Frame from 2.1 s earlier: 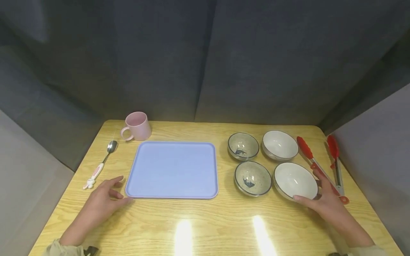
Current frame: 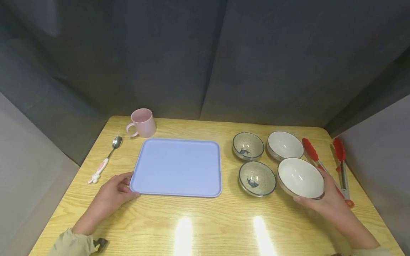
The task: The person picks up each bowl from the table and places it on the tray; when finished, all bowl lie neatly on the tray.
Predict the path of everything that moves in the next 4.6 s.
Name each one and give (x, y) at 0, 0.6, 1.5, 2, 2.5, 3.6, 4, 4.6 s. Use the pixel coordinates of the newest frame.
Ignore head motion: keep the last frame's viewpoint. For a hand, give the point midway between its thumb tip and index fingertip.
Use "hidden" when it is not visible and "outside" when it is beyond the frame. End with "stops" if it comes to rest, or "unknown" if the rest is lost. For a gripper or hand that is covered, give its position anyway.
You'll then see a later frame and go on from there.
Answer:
white bowl with dark rim: (300, 178) (292, 169) (259, 155) (241, 150) (218, 147) (173, 141) (160, 142) (154, 141)
right hand: (309, 180) (299, 170) (269, 155) (251, 150) (229, 147) (185, 140) (172, 142) (165, 139)

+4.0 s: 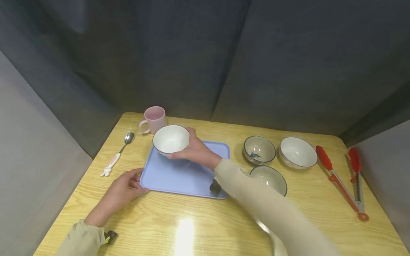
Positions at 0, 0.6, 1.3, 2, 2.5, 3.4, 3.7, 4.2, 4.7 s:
right hand: (183, 141) (176, 138) (177, 140) (177, 141) (185, 142) (214, 145) (228, 149) (258, 147) (283, 147)

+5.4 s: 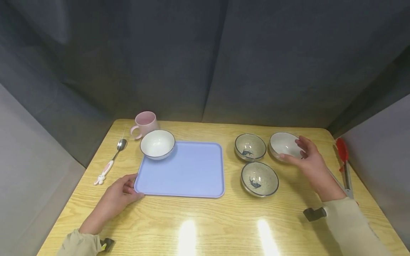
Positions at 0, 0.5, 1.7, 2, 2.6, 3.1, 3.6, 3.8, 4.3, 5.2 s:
white bowl with dark rim: (287, 147) (287, 147) (288, 147) (287, 148) (288, 147) (289, 149) (291, 150) (292, 149) (288, 145) (267, 141)
right hand: (295, 143) (301, 146) (297, 148) (298, 147) (293, 147) (299, 147) (300, 148) (300, 148) (296, 146) (276, 142)

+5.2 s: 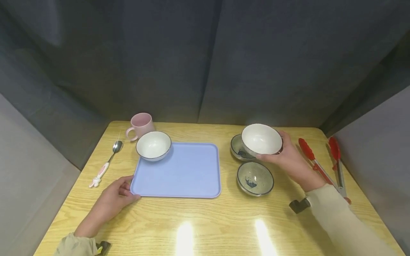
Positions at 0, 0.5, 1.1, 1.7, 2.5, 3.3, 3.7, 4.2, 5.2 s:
white bowl with dark rim: (262, 141) (246, 142) (227, 144) (209, 145) (194, 147) stops
right hand: (270, 142) (255, 142) (238, 144) (220, 146) (205, 147) (200, 147) (202, 146) (203, 147) (212, 151)

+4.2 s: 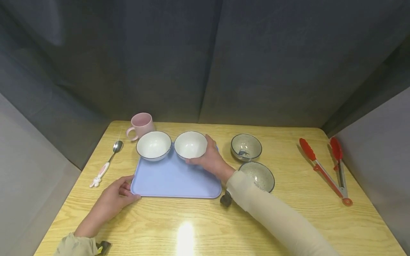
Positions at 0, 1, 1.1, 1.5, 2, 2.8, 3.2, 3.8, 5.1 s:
right hand: (203, 147) (212, 151) (213, 153) (220, 160) (241, 170) (267, 177) (269, 179) (267, 181) (264, 181)

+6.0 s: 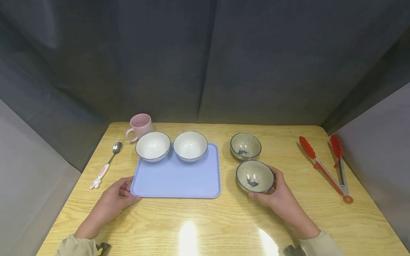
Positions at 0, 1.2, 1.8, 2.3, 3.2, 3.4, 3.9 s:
beige bowl with blue fish motif: (255, 178) (239, 176) (222, 180) (207, 179) (171, 178) (166, 178) (158, 176)
right hand: (263, 178) (248, 177) (232, 180) (217, 179) (182, 176) (177, 176) (169, 175)

